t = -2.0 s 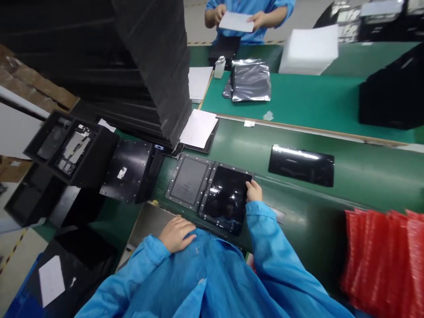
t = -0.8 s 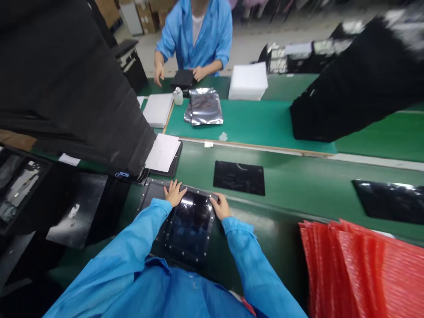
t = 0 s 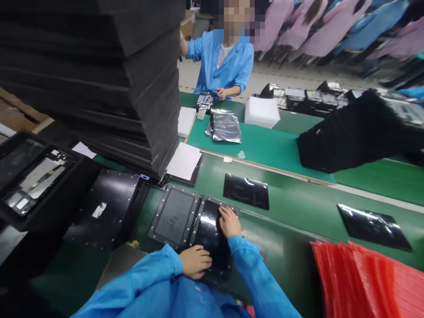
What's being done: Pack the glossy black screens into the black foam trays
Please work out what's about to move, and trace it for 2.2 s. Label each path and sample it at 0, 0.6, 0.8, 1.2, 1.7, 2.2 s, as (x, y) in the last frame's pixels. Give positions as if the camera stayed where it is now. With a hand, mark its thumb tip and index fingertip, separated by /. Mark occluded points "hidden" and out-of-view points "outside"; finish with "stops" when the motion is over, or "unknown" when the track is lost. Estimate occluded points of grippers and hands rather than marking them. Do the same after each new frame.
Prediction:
black hinged fixture: (193, 227) (200, 229) (205, 236) (217, 236) (217, 236) hidden
black hinged fixture with white label: (103, 208) (103, 208) (103, 208) (103, 208) (112, 207) (204, 242)
left hand: (202, 271)/(208, 265) (174, 221)/(174, 212) (203, 280)/(205, 254) (216, 290)/(217, 263) (100, 197)/(88, 194) (184, 221)/(184, 224)
right hand: (223, 217)/(216, 209) (202, 271)/(198, 256) unknown

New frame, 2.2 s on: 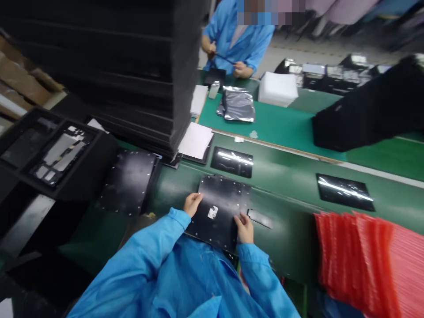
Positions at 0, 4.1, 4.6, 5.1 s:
black hinged fixture with white label: (217, 212) (207, 202) stops
glossy black screen: (233, 162) (251, 223) (228, 206) (227, 204)
right hand: (231, 214)/(233, 210) (262, 203)/(258, 204) (243, 191)/(240, 194) (235, 237)/(236, 231)

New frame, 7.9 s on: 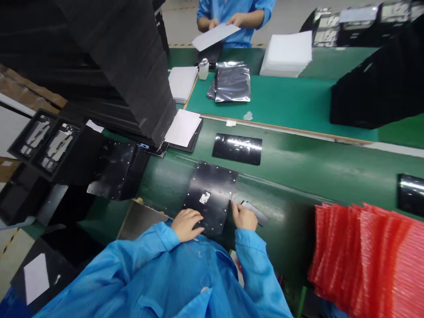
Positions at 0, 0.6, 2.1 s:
black hinged fixture: (113, 170) (129, 175) (210, 193)
flat metal pry tool: (255, 212) (255, 212) (236, 206)
left hand: (199, 224)/(201, 216) (114, 175)/(114, 175) (230, 229)/(224, 197)
right hand: (230, 201)/(232, 213) (144, 175)/(149, 179) (239, 210)/(236, 206)

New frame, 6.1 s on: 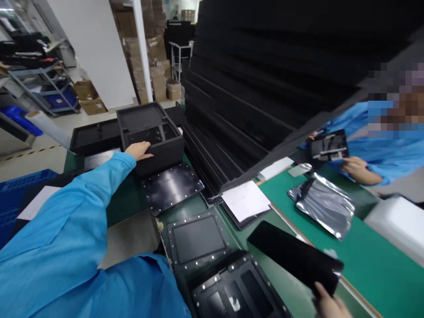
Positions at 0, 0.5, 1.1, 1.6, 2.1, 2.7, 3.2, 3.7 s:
black hinged fixture: (215, 269) (215, 269) (215, 269) (215, 269) (215, 269) (215, 269) (216, 271) (227, 289)
glossy black screen: hidden outside (245, 307) outside outside (278, 314) (262, 296) (262, 296)
left hand: (153, 154)/(149, 147) (158, 150)/(155, 140) (203, 278)/(211, 266) (223, 284)/(229, 260) (250, 279)/(251, 263) outside (197, 231)/(197, 217) (209, 287)/(212, 281)

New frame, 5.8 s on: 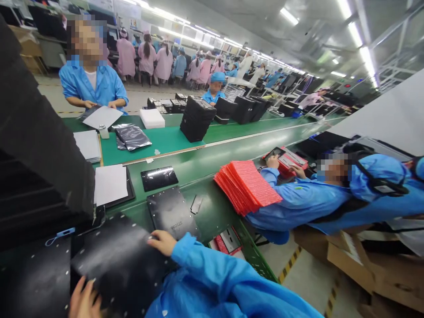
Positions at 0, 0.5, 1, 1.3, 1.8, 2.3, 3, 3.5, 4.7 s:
black hinged fixture: (123, 268) (176, 225) (176, 219) (176, 219) (176, 219) (172, 225) (173, 222) (168, 227) (161, 229)
glossy black screen with metal back: hidden hidden hidden hidden hidden hidden hidden (174, 218) outside
flat metal pry tool: (197, 204) (198, 204) (189, 203) (191, 215) (192, 210) (192, 209) (193, 204) (200, 206) hidden
left hand: (92, 276)/(92, 269) (172, 215)/(164, 211) (189, 222)/(179, 211) (193, 223)/(181, 211) (199, 227)/(181, 210) (170, 217)/(145, 220) (194, 230)/(176, 209) (161, 233)/(155, 220) outside
right hand: (145, 242)/(146, 239) (202, 206)/(199, 192) (194, 205)/(191, 196) (196, 214)/(191, 210) (198, 208)/(193, 207) (197, 208)/(193, 207) (194, 210)/(189, 204) (186, 222)/(185, 207) unknown

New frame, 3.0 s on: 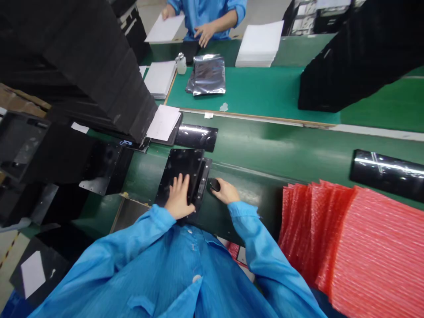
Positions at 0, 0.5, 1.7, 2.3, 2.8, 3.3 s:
glossy black screen: (197, 137) (197, 137) (197, 137) (196, 164) (195, 190) (188, 185)
glossy black screen with metal back: hidden (186, 181) (76, 204) (27, 144) (24, 144) (13, 150)
flat metal pry tool: (216, 185) (221, 192) hidden hidden hidden hidden
left hand: (189, 204)/(187, 175) (160, 182)/(167, 170) (79, 202)/(88, 196) (36, 153)/(34, 155) (41, 151)/(36, 153) (107, 181)/(114, 181)
right hand: (212, 190)/(214, 182) (192, 192)/(206, 180) unknown

